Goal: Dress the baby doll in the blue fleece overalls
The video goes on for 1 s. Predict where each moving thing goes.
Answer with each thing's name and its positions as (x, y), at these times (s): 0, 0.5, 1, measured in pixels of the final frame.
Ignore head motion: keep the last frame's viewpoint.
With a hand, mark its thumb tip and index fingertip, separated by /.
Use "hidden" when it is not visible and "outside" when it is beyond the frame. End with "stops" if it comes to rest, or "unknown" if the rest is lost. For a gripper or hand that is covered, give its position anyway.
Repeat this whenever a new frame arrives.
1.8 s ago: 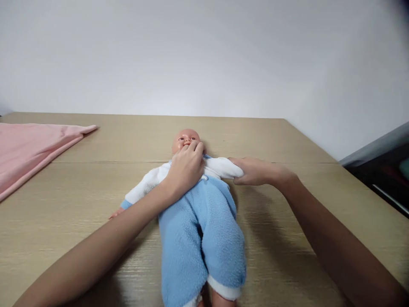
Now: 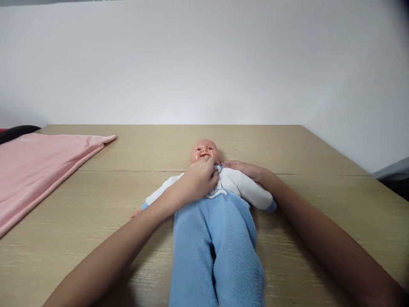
left hand: (216, 171)/(218, 172) (216, 171)/(218, 168) (232, 181)/(238, 163)
right hand: (219, 166)/(218, 170) (248, 194)/(241, 186) (244, 159)/(234, 168)

